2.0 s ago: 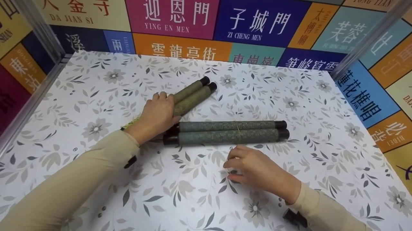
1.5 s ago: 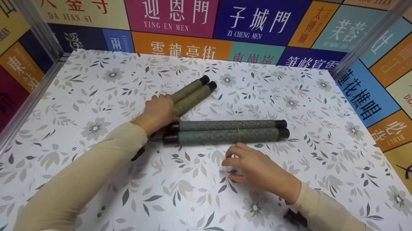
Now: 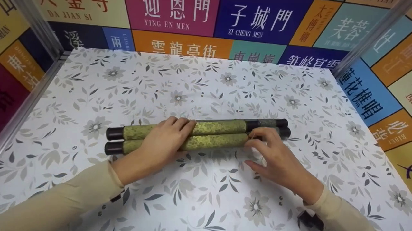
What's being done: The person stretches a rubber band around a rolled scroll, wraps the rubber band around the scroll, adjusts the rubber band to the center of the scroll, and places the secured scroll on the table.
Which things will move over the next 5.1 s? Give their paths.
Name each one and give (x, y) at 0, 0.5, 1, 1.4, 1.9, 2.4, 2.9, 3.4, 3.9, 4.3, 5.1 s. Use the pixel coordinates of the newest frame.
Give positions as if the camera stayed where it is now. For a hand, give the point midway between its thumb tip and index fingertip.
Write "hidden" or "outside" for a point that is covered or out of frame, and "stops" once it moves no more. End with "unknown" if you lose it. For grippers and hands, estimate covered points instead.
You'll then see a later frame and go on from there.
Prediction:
yellow-green rolled scroll: (184, 136) (190, 142) (195, 148) (195, 149) (193, 151) (191, 147) (188, 142) (188, 142) (189, 143) (189, 143) (187, 146)
thin yellow rubber band: (252, 153) (264, 145) (263, 146) (259, 151) (259, 160) (254, 149) (252, 141) (252, 135) (250, 134) (252, 137) (250, 142)
left hand: (196, 132) (198, 140) (203, 146) (202, 148) (205, 150) (201, 146) (197, 138) (197, 138) (198, 141) (199, 141) (199, 145)
right hand: (250, 151) (256, 142) (252, 147) (251, 151) (247, 156) (252, 152) (248, 160) (247, 154) (242, 158) (250, 163) (246, 171)

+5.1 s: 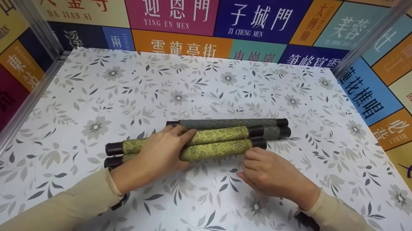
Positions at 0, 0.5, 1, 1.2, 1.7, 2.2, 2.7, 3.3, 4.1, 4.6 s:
yellow-green rolled scroll: (187, 146) (186, 149) (185, 149) (184, 149) (183, 148) (183, 146) (182, 146) (182, 143) (183, 149) (180, 155)
thin yellow rubber band: (250, 142) (248, 146) (249, 148) (253, 143) (247, 144) (251, 145) (258, 140) (261, 135) (256, 150) (246, 167)
left hand: (199, 144) (199, 146) (197, 147) (194, 146) (194, 144) (193, 144) (194, 144) (195, 140) (192, 147) (189, 151)
right hand: (246, 171) (235, 162) (244, 145) (248, 138) (245, 145) (248, 145) (253, 140) (260, 130) (253, 145) (240, 162)

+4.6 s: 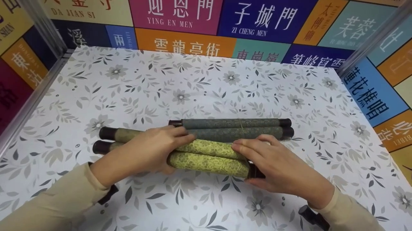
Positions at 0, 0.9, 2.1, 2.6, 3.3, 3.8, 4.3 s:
yellow-green rolled scroll: (183, 154) (182, 152) (180, 159) (181, 164) (180, 166) (183, 166) (180, 158)
thin yellow rubber band: (249, 167) (248, 162) (250, 176) (251, 177) (250, 178) (249, 181) (247, 177)
left hand: (192, 151) (196, 150) (194, 161) (193, 168) (194, 168) (195, 168) (192, 159)
right hand: (243, 162) (253, 159) (255, 149) (246, 153) (247, 154) (243, 158) (240, 165)

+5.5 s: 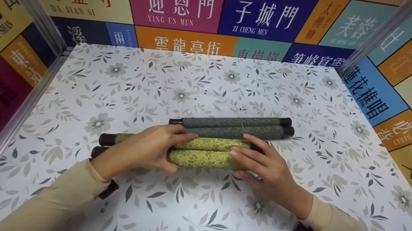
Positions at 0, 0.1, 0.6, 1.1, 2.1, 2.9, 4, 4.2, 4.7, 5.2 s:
yellow-green rolled scroll: (179, 151) (179, 150) (182, 152) (189, 153) (191, 154) (193, 154) (203, 154) (201, 152) (203, 154) (205, 152)
thin yellow rubber band: hidden hidden hidden (248, 155) (243, 164) hidden hidden hidden hidden (253, 152)
left hand: (192, 149) (193, 147) (195, 150) (202, 151) (199, 147) (200, 153) (195, 143) (194, 145) (196, 147) (200, 148)
right hand: (237, 160) (238, 159) (242, 160) (240, 155) (236, 159) (230, 163) (234, 158) (241, 157) (240, 157) (251, 152)

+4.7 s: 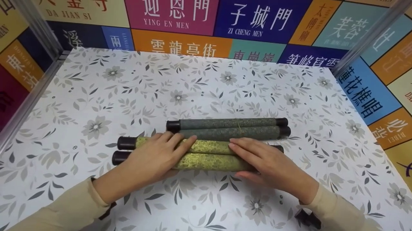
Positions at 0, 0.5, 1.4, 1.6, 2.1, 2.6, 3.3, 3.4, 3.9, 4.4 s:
yellow-green rolled scroll: (200, 155) (202, 153) (203, 154) (202, 155) (204, 155) (216, 162) (221, 162) stops
thin yellow rubber band: hidden (249, 152) (242, 158) (240, 159) (237, 156) hidden hidden hidden (235, 161) (234, 164)
left hand: (193, 148) (197, 149) (199, 144) (200, 146) (199, 152) (206, 150) (209, 151) (209, 152) (206, 148) (211, 158)
right hand: (237, 157) (248, 152) (238, 155) (234, 156) (242, 156) (227, 162) (227, 161) (227, 161) (232, 160) (227, 161)

